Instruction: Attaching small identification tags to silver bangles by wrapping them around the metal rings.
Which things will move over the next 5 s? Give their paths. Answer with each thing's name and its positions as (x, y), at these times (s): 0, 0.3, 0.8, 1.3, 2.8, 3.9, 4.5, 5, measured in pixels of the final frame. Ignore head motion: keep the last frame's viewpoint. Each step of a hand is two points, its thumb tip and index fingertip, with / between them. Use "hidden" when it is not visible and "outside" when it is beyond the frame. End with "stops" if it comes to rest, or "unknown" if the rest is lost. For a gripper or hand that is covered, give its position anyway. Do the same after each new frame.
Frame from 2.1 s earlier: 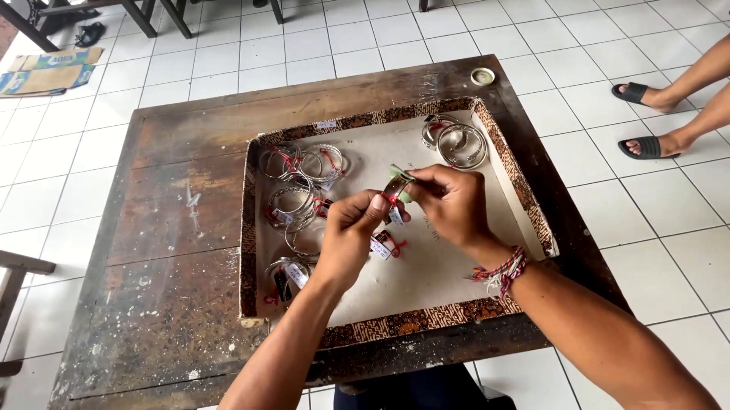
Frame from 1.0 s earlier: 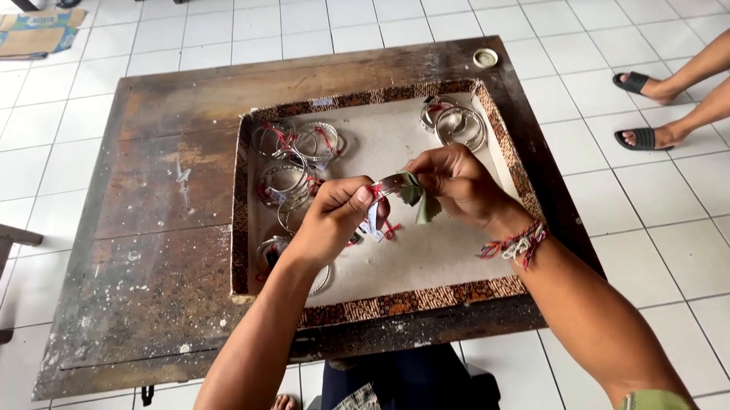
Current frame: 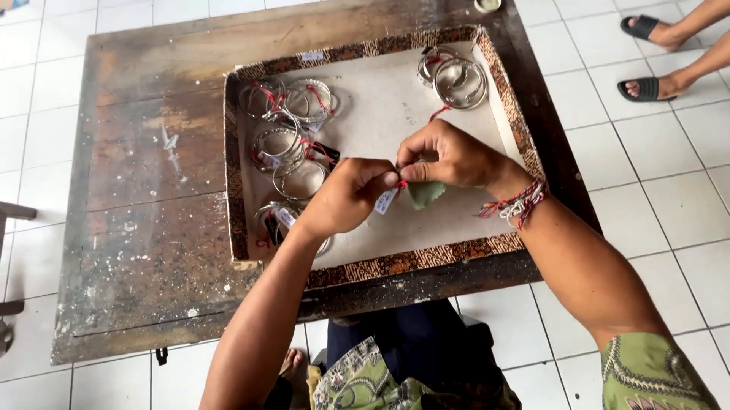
left hand: (398, 175)/(383, 201) (398, 175)/(383, 198) (393, 179)/(379, 210) (401, 180)/(389, 205) (401, 173)/(383, 199) (397, 173)/(385, 197) (383, 167)/(378, 198) (395, 177)/(384, 202)
right hand: (392, 179)/(398, 184) (392, 178)/(401, 186) (419, 180)/(418, 183) (399, 183)/(408, 189) (395, 182)/(413, 188) (402, 182)/(417, 191) (417, 174)/(421, 189) (393, 190)/(407, 197)

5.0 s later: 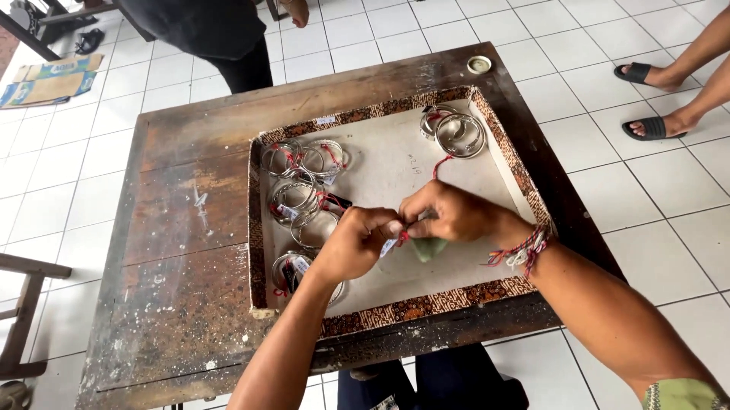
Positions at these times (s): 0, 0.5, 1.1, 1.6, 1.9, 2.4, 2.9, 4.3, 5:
wide silver cuff bangle with red string and tag: (403, 228) (401, 219) (392, 201) (376, 183) (392, 195) (403, 192) stops
small green polishing cloth: (427, 245) (433, 235) (419, 207) (403, 189) (400, 183) (403, 168) (399, 174) (393, 181) (401, 177)
left hand: (404, 222)/(395, 247) (392, 214)/(388, 243) (376, 199)/(389, 227) (360, 186)/(376, 203) (390, 195)/(405, 217) (407, 206)/(415, 227) (405, 208)/(412, 229) (394, 197)/(409, 222) (404, 202)/(412, 227)
right hand: (403, 234)/(417, 241) (419, 222)/(424, 237) (414, 199)/(403, 199) (402, 185)/(397, 170) (400, 181)/(402, 178) (407, 177)/(413, 180) (404, 173)/(413, 186) (406, 179)/(408, 192) (406, 179)/(410, 191)

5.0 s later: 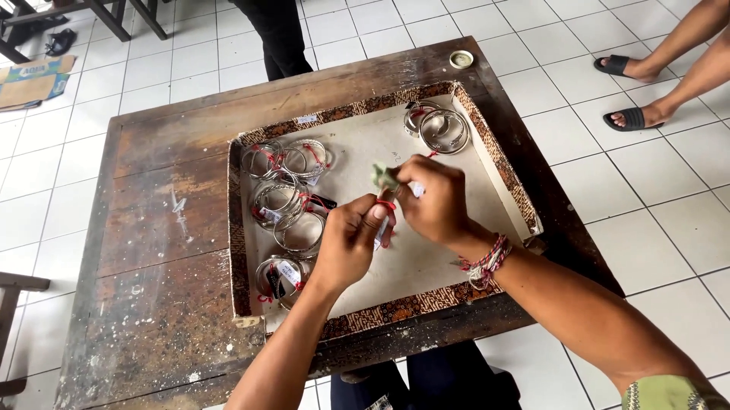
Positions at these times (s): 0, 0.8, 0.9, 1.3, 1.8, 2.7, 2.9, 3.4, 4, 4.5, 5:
wide silver cuff bangle with red string and tag: (386, 198) (371, 215) (372, 214) (382, 215) (369, 198) (371, 200) (377, 201) (366, 185) (372, 189) (373, 200) (379, 190)
small green polishing cloth: (383, 178) (403, 228) (404, 225) (408, 229) (399, 199) (370, 186) (375, 183) (383, 176) (382, 182) (360, 183) (370, 175)
left hand: (387, 204)/(396, 228) (368, 205)/(371, 229) (370, 209)/(372, 231) (382, 215)/(380, 236) (355, 198)/(361, 219) (370, 191)/(385, 212) (384, 202)/(395, 223) (371, 195)/(386, 214) (371, 196)/(385, 216) (379, 197)/(393, 218) (379, 199)/(395, 218)
right hand: (388, 180)/(393, 191) (386, 216)/(382, 215) (386, 219)/(384, 220) (384, 217)/(394, 224) (391, 190)/(387, 181) (383, 186)/(377, 194) (387, 180)/(384, 191) (390, 180)/(378, 170) (386, 181)/(380, 176) (380, 188)/(371, 191) (391, 172)/(386, 171)

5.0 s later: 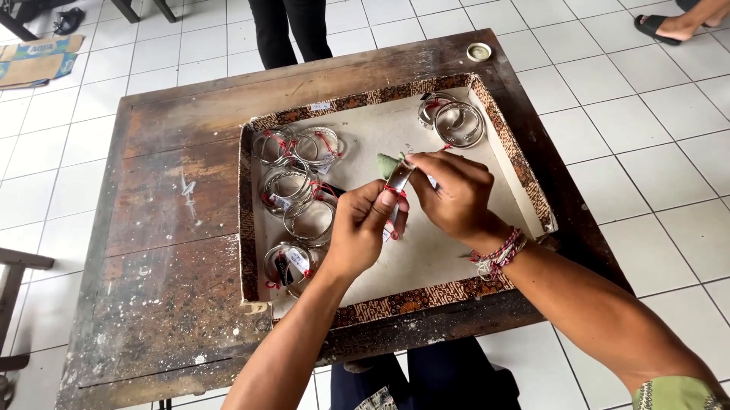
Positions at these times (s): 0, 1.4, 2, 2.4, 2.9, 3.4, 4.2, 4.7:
wide silver cuff bangle with red string and tag: (397, 181) (400, 205) (413, 178) (413, 169) (365, 170) (351, 166) (368, 165) (375, 174)
small green polishing cloth: (389, 165) (384, 176) (408, 154) (419, 142) (385, 185) (416, 148) (428, 138) (409, 165)
left hand: (397, 190)/(411, 210) (407, 200)/(408, 227) (406, 209)/(411, 187) (379, 175)/(400, 213) (352, 169)/(359, 173) (337, 166)/(345, 167) (355, 173)/(361, 177) (366, 179)/(374, 182)
right hand: (410, 163)/(405, 162) (399, 191)/(390, 182) (421, 156)/(424, 150) (433, 149)/(438, 156) (394, 181)/(392, 189) (419, 145)/(414, 135) (431, 144)/(423, 113) (417, 173)/(403, 170)

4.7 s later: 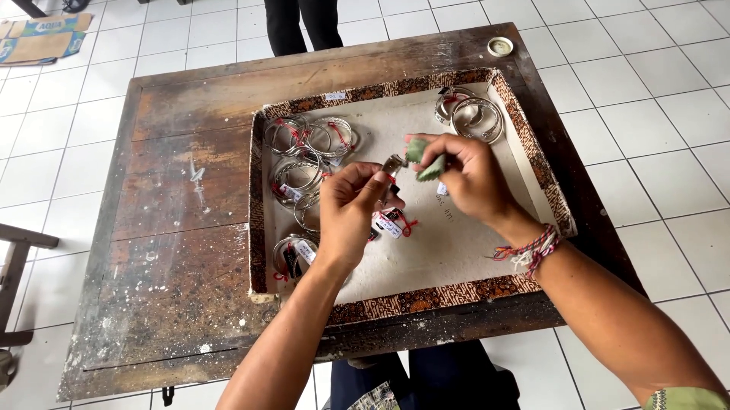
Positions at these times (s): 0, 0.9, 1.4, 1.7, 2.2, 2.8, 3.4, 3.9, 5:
wide silver cuff bangle with red string and tag: (390, 169) (408, 176) (396, 187) (406, 198) (417, 194) (408, 201) (390, 177) (398, 185) (397, 195)
small green polishing cloth: (425, 161) (408, 163) (408, 196) (421, 212) (431, 209) (434, 208) (414, 182) (409, 160) (402, 172)
left hand: (381, 174)/(389, 177) (400, 181)/(404, 192) (399, 183)/(401, 199) (406, 194)/(406, 208) (409, 189)/(406, 206) (393, 192)/(394, 216) (375, 176)/(381, 199) (393, 178)/(403, 198) (390, 185)/(396, 209)
right hand: (433, 169)/(420, 166) (421, 163)/(419, 165) (420, 180)/(410, 177) (411, 199)/(411, 191) (423, 191)/(422, 185) (430, 188)/(431, 168) (419, 182)/(412, 174) (419, 169)/(411, 183) (406, 183)/(399, 198)

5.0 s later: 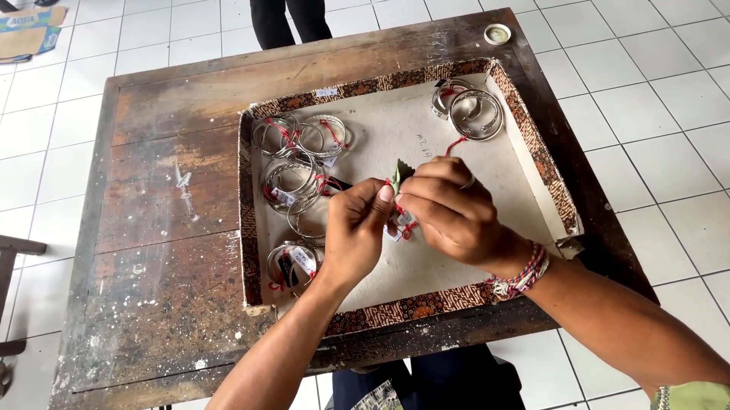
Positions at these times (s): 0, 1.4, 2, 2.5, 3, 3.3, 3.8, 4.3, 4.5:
wide silver cuff bangle with red string and tag: (396, 196) (416, 190) (416, 181) (403, 178) (405, 188) (395, 177) (405, 187) (403, 199) (407, 198)
small green polishing cloth: (401, 173) (414, 163) (408, 164) (416, 164) (411, 164) (411, 163) (405, 166) (403, 176) (408, 170)
left hand: (388, 186)/(396, 211) (399, 198)/(404, 218) (404, 196)/(408, 211) (393, 187)/(399, 208) (394, 192)/(406, 211) (380, 183)/(393, 203) (395, 188)/(404, 209) (394, 192)/(401, 215) (401, 192)/(408, 216)
right hand: (406, 185)/(400, 202) (419, 165)/(431, 166) (409, 166)/(423, 163) (412, 170)/(415, 163) (433, 161)/(421, 175) (415, 170)/(417, 165) (417, 164)/(421, 165) (411, 176)/(409, 197) (419, 172)/(415, 193)

